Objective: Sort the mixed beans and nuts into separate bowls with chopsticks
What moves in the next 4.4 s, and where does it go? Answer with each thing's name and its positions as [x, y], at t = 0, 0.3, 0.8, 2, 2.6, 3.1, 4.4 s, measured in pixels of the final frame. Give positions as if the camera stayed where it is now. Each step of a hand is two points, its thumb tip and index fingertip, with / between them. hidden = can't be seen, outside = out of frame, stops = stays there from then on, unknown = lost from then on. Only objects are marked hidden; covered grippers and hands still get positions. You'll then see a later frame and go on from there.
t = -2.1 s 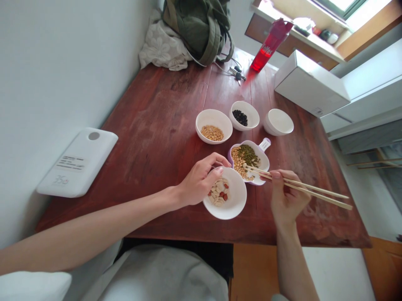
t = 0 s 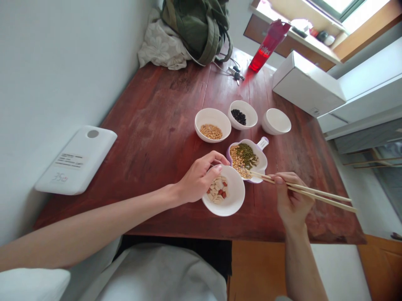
pair of wooden chopsticks: [297, 188] [316, 198] [314, 182] [327, 188] [298, 174] [296, 174] [299, 185]
right hand: [275, 178]/[271, 180] [305, 190]/[295, 192] [288, 172]/[285, 175] [311, 182]/[307, 184] [277, 168]/[274, 170] [277, 169]/[274, 171] [281, 175]/[278, 177]

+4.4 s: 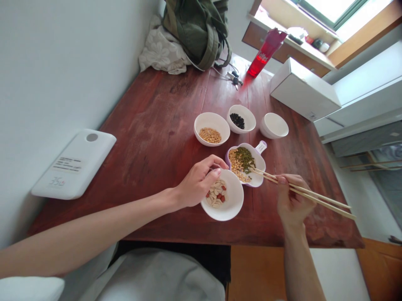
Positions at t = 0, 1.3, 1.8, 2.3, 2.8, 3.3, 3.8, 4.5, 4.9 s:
pair of wooden chopsticks: [297, 189] [310, 185] [292, 180] [315, 209] [291, 182] [289, 180] [306, 182] [297, 178] [289, 180]
right hand: [279, 179]/[277, 181] [287, 174]/[284, 177] [274, 171]/[271, 175] [300, 194]/[295, 197] [270, 174]/[268, 173] [269, 173]/[267, 172] [285, 173]/[282, 175] [278, 169]/[276, 172] [271, 171]/[268, 172]

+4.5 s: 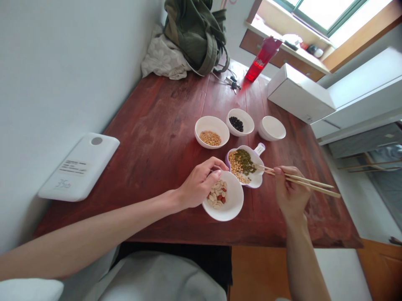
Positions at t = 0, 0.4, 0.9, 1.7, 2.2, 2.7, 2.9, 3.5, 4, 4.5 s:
pair of wooden chopsticks: [294, 179] [287, 181] [287, 180] [294, 183] [289, 183] [306, 202] [312, 191] [295, 185] [317, 198] [294, 174]
right hand: [276, 171]/[274, 174] [270, 173]/[267, 173] [273, 170]/[268, 173] [279, 171]/[274, 173] [274, 172]/[270, 175] [288, 192]/[281, 194] [294, 181]/[288, 183] [274, 177]/[272, 178] [294, 187]/[288, 191] [280, 163]/[276, 166]

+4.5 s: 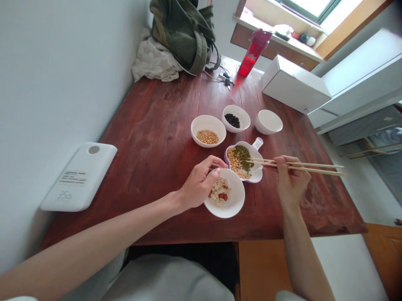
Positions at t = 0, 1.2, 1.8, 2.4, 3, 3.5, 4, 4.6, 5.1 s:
pair of wooden chopsticks: [293, 166] [297, 172] [307, 178] [288, 171] [302, 174] [291, 170] [304, 176] [283, 182] [275, 187]
right hand: [278, 156]/[275, 159] [283, 161]/[277, 165] [291, 171]/[285, 174] [273, 163]/[271, 164] [286, 165]/[281, 167] [275, 161]/[272, 164] [289, 167]/[283, 171] [262, 175]/[260, 176] [257, 179]/[253, 179]

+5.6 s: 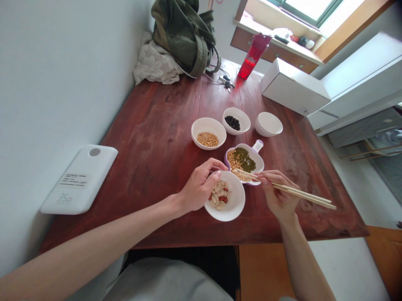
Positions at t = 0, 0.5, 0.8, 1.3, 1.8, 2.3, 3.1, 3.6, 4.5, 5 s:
pair of wooden chopsticks: [280, 186] [284, 185] [277, 187] [266, 198] [266, 201] [265, 202] [273, 197] [272, 193] [299, 144] [291, 153]
right hand: [261, 179]/[258, 179] [264, 177]/[262, 179] [258, 179]/[255, 180] [250, 186]/[246, 186] [251, 188]/[247, 187] [250, 188]/[246, 188] [256, 186]/[253, 186] [255, 184]/[251, 184] [288, 144]/[282, 147] [276, 150]/[271, 156]

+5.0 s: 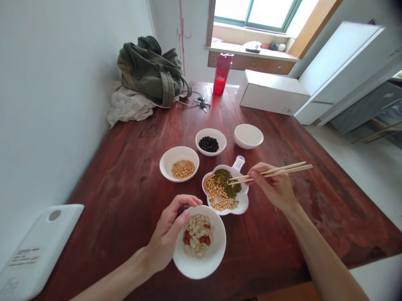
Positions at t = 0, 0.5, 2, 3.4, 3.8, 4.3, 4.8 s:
pair of wooden chopsticks: [269, 173] [271, 179] [277, 176] [275, 191] [265, 175] [264, 181] [270, 198]
red-skinned peanut: hidden hidden hidden hidden hidden [223, 188] [214, 228]
right hand: [251, 173]/[249, 179] [251, 178]/[250, 184] [257, 175]/[255, 180] [266, 191]/[260, 193] [249, 174]/[247, 177] [245, 179]/[243, 188] [266, 196]/[258, 200]

